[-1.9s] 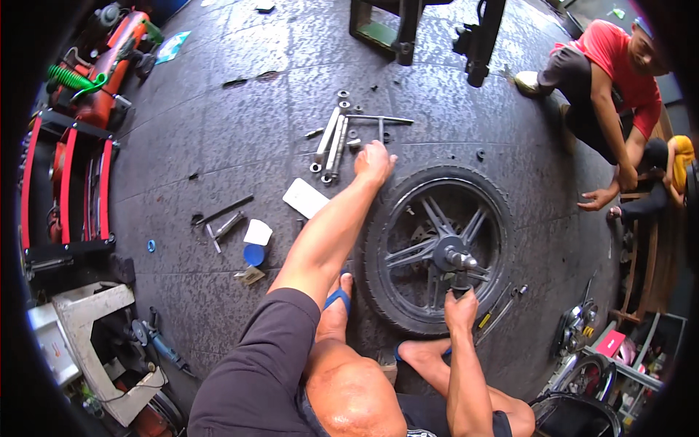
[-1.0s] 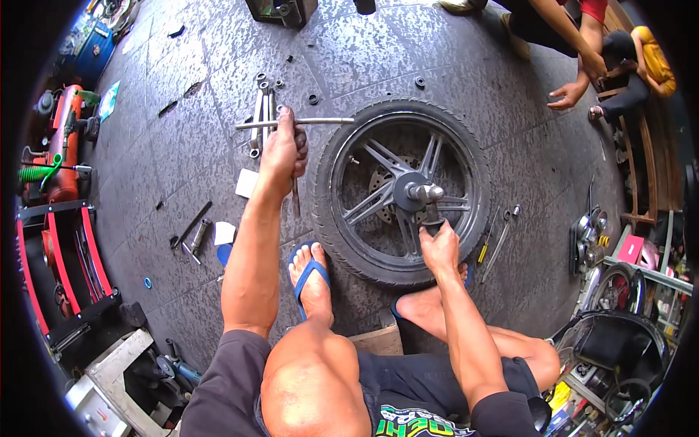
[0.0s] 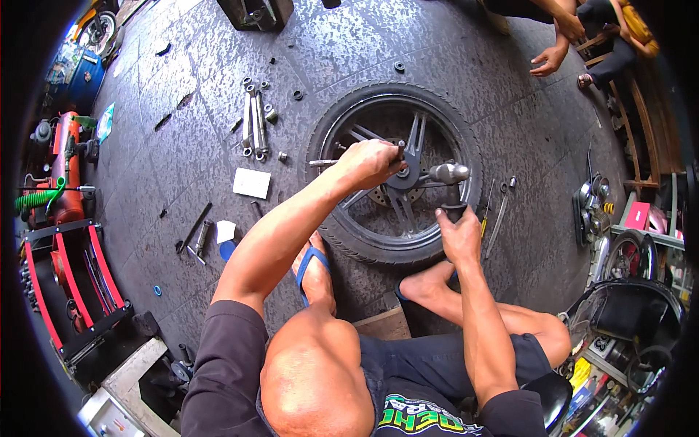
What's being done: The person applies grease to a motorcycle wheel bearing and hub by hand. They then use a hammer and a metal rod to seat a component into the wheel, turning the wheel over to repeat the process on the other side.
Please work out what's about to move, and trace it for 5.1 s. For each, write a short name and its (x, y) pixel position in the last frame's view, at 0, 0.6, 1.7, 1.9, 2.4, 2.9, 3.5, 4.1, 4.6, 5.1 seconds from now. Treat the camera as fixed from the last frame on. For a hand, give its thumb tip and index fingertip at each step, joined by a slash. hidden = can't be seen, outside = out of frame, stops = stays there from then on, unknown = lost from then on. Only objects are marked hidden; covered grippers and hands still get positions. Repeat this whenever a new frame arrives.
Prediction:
ball-peen hammer: (451, 191) (469, 176) (499, 149) (521, 155) (510, 133) (485, 126) (493, 148) (460, 173) (480, 156) (476, 158)
left hand: (403, 164)/(393, 160) (410, 167)/(398, 163) (416, 170)/(407, 164) (416, 170)/(406, 164) (413, 164)/(404, 158) (405, 167)/(391, 162) (415, 167)/(408, 162) (411, 173)/(400, 168) (409, 165)/(400, 162) (415, 162)/(407, 157)
right hand: (441, 208)/(451, 206) (455, 200)/(467, 193) (483, 192)/(499, 184) (495, 204)/(509, 197) (486, 184)/(499, 176) (474, 174)/(489, 170) (476, 194)/(490, 188) (455, 195)/(475, 193) (472, 188)/(486, 184) (462, 201)/(476, 191)

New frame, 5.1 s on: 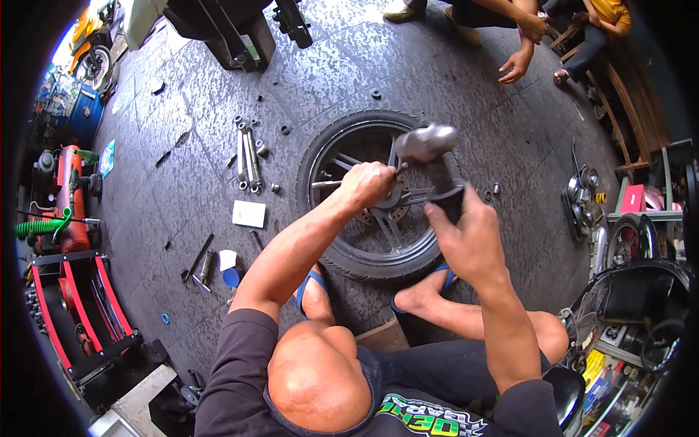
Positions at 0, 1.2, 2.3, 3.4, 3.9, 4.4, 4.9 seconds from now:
T-handle socket wrench: (358, 180) (356, 184) (362, 184) (254, 243) (252, 246) (244, 246) (244, 246)
ball-peen hammer: (437, 169) (455, 159) (449, 167) (496, 285) (496, 285) hidden hidden
greased wheel bearing: (488, 196) (488, 196) (488, 196) (488, 196) (488, 191) (383, 186) (382, 186)
left hand: (395, 181)/(387, 178) (395, 182)/(387, 179) (397, 180)/(390, 179) (243, 226)/(246, 245) (241, 233)/(231, 244) (244, 221)/(225, 219) (286, 201)/(276, 192)
right hand: (431, 210)/(445, 200) (438, 197)/(451, 191) (437, 201)/(449, 196) (493, 242)/(501, 233) (487, 195)/(490, 184) (388, 198)/(388, 182) (385, 198)/(386, 183)

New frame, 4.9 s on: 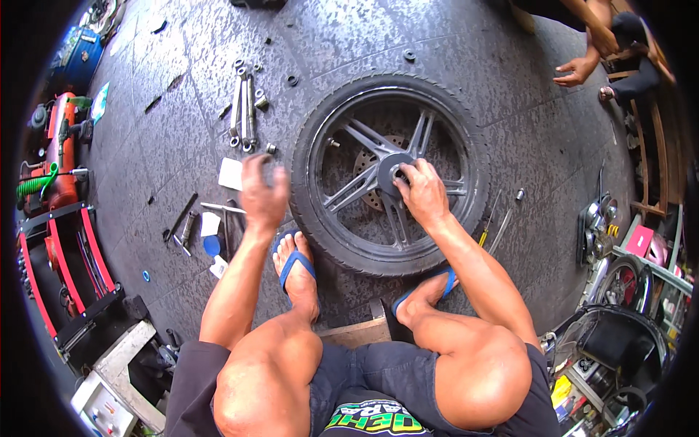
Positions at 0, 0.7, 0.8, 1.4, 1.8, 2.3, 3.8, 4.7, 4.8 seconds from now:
ball-peen hammer: hidden (497, 292) (498, 278) (422, 183) (409, 185) (412, 183) (414, 186) (490, 311) (490, 311)
left hand: (281, 169)/(269, 157) (396, 179)/(400, 162) (396, 178)/(400, 162) (397, 179)/(397, 161) (388, 182)/(388, 161) (383, 175)/(388, 160) (382, 196)/(389, 171) (376, 192)/(385, 166) (375, 190)/(381, 163)
right hand: (399, 182)/(404, 164) (488, 293)/(503, 286) (482, 282)/(498, 274) (420, 207)/(437, 179) (416, 209)/(429, 179) (415, 206)/(431, 180) (416, 208)/(427, 176) (512, 216)/(526, 201) (512, 203)/(523, 185)

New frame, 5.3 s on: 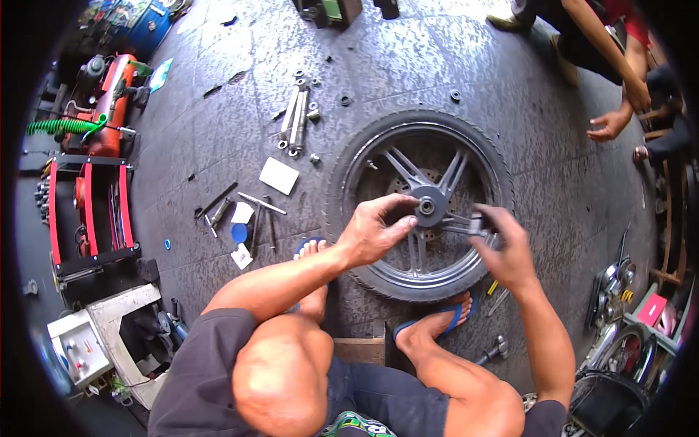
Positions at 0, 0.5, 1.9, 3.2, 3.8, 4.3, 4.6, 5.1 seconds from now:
motorcycle wheel with tire: (422, 205) (422, 205) (422, 205) (437, 206) (456, 225) (439, 202) (441, 199) (462, 203)
metal spacer sleeve: (476, 224) (286, 223) (286, 239) hidden (280, 234) stops
greased wheel bearing: (426, 205) (426, 205) (426, 205) (442, 214) hidden hidden hidden hidden
left hand: (409, 218)/(412, 200) (292, 229)/(291, 216) (285, 238)/(291, 244) (330, 137)/(333, 153) (346, 172)/(361, 159) (359, 180)/(340, 182) (351, 213)/(343, 209) (272, 200)/(272, 199)
right hand: (477, 238)/(482, 207) (294, 228)/(295, 212) (299, 220)/(300, 215) (568, 217)/(562, 219) (572, 262)/(553, 241) (518, 258)/(524, 258) (538, 225)/(545, 225) (546, 209)/(544, 216)

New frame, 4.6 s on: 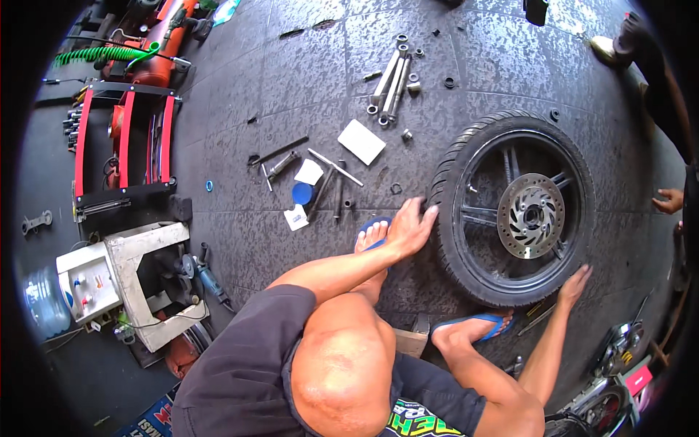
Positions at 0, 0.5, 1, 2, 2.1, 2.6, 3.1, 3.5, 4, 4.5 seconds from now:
motorcycle wheel with tire: (513, 210) (520, 214) (509, 214) (495, 205) (494, 206) (508, 212) (520, 211) stops
metal spacer sleeve: (348, 204) (344, 204) (340, 203) (531, 214) (531, 215) hidden hidden hidden hidden hidden
left hand: (431, 203)/(420, 194) (347, 166)/(346, 165) (352, 203)/(345, 195) (519, 218)/(530, 204) (517, 217)/(528, 205) (444, 183)/(422, 173) (440, 182)/(435, 188) (416, 208)/(417, 216) (332, 231)/(319, 229) (338, 251)/(302, 245)
right hand: (586, 264)/(589, 264) (594, 249)/(588, 254) (586, 251)/(583, 255) (584, 250)/(581, 252) (584, 250)/(581, 251) (583, 251)/(580, 251) (584, 262)/(574, 269) unknown

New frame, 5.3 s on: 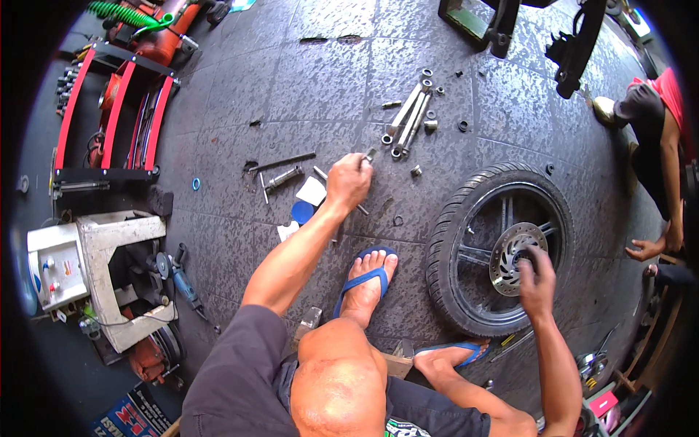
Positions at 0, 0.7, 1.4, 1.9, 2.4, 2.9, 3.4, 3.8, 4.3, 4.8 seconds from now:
white and green bearing package: (367, 158) (401, 214) (370, 188) (370, 225) (391, 219) (379, 221) (367, 224) (358, 226) stops
new steel wheel bearing: hidden (391, 214) (366, 183) (386, 201) (404, 219) (435, 226) (407, 217) (421, 271) (465, 277) (523, 262)
left hand: (367, 164)/(365, 159) (394, 190)/(395, 200) (361, 155)/(368, 167) (386, 178)/(389, 171) (413, 228)/(409, 187) (409, 210)/(406, 183) (409, 211)/(410, 218) (397, 255)/(389, 256) (327, 197)/(307, 186) (343, 220)/(333, 205)
right hand: (525, 261)/(529, 244) (404, 200)/(404, 194) (387, 212)/(388, 203) (391, 208)/(392, 203) (408, 205)/(395, 201) (473, 198)/(429, 188) (415, 224)/(419, 204) (413, 274)/(421, 260) (460, 284)/(468, 267) (517, 266)/(526, 254)

